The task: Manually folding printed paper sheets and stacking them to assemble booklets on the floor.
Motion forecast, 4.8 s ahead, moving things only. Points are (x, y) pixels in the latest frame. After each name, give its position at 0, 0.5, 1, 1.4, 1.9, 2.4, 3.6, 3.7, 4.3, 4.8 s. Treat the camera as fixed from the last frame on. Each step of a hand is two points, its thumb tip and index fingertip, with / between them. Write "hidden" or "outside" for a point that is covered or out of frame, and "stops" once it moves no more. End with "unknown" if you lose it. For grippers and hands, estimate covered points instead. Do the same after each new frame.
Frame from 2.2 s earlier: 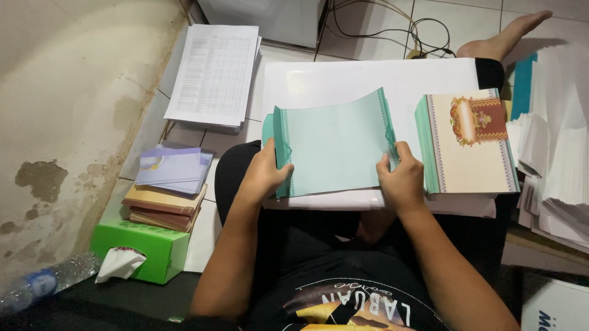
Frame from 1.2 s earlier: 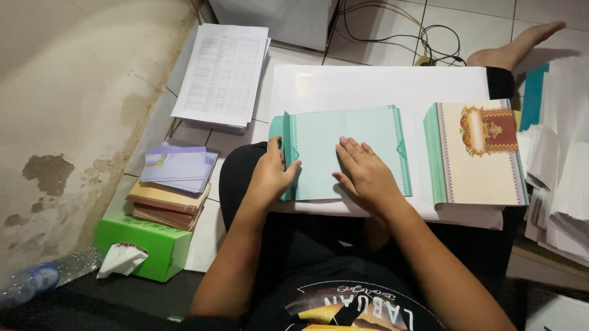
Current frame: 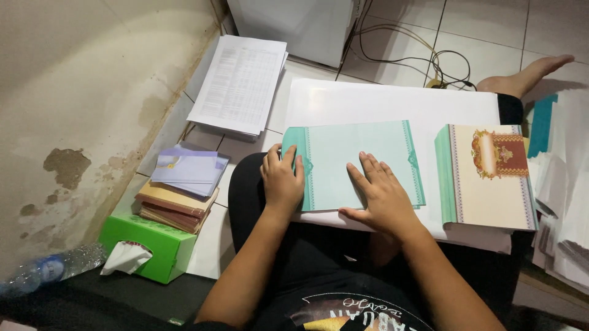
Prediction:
teal printed paper sheets: (355, 166) (355, 166) (350, 165) (353, 166) (351, 164) (348, 165) (336, 162) (339, 160) (370, 149) (351, 164)
left hand: (299, 159)/(294, 147) (313, 170)/(313, 153) (339, 172)/(328, 147) (332, 144)/(318, 124) (344, 172)/(337, 145) (315, 146)/(300, 126) (274, 139)/(279, 129) (272, 133)/(274, 127) (301, 147)/(298, 142) (298, 141)/(296, 141)
right hand: (340, 212)/(348, 165) (337, 210)/(347, 165) (346, 157)/(349, 131) (345, 184)/(353, 154) (341, 143)/(350, 119) (374, 149)/(397, 129) (383, 155)/(415, 133) (395, 147)/(406, 130) (429, 164)/(431, 152) (392, 168)/(415, 132)

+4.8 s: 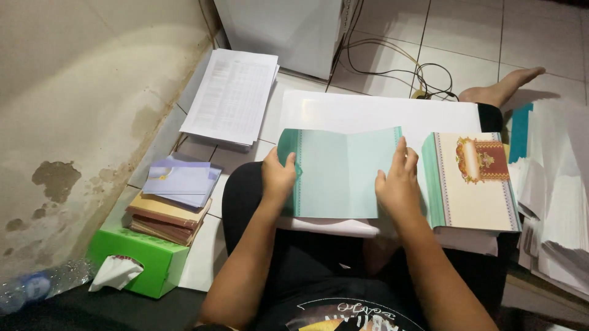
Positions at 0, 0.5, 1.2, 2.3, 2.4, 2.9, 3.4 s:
left hand: (291, 151)/(289, 152) (289, 153)/(285, 149) (328, 175)/(317, 153) (334, 168)/(312, 142) (332, 168)/(310, 142) (330, 166)/(310, 141) (328, 165)/(311, 140)
right hand: (382, 176)/(402, 142) (337, 179)/(343, 155) (337, 181)/(342, 156) (341, 157)/(345, 136) (346, 156)/(358, 136) (340, 160)/(347, 139) (343, 178)/(344, 154)

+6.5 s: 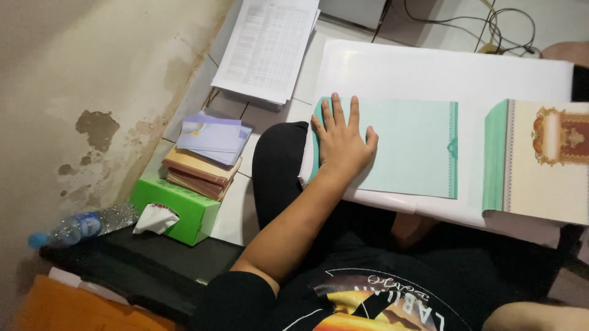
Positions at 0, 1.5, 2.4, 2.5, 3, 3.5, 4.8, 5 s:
left hand: (370, 130)/(354, 98) (370, 119)/(345, 93) (368, 119)/(354, 93) (368, 120)/(353, 93) (367, 121)/(354, 94) (364, 137)/(353, 110) (366, 121)/(348, 95) (366, 142)/(356, 114)

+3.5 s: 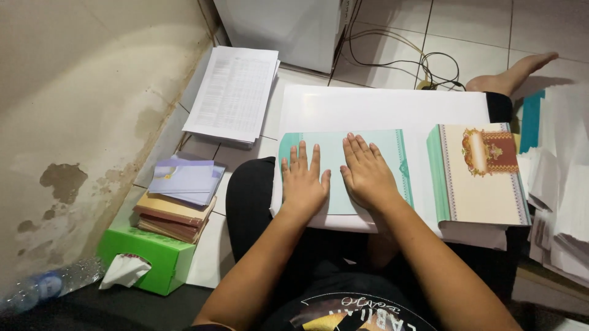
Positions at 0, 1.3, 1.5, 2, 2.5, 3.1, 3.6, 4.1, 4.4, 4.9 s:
cream and teal ornate folded card: (482, 173) (482, 173) (482, 173) (482, 173) (477, 173) (467, 156) (371, 160) (348, 172) (355, 150) (349, 168)
left hand: (329, 170)/(316, 147) (328, 155)/(310, 134) (331, 174)/(319, 150) (333, 156)/(307, 137) (330, 159)/(314, 138) (352, 166)/(358, 155) (331, 164)/(347, 158) (328, 161)/(337, 152) (312, 156)/(299, 142) (310, 171)/(300, 159)
right hand: (340, 166)/(344, 141) (341, 171)/(345, 146) (341, 161)/(345, 138) (354, 193)/(354, 173) (436, 181)/(456, 172) (493, 175)/(489, 181) (407, 162)/(406, 160) (351, 200)/(358, 173) (402, 170)/(411, 159) (396, 183)/(406, 159)

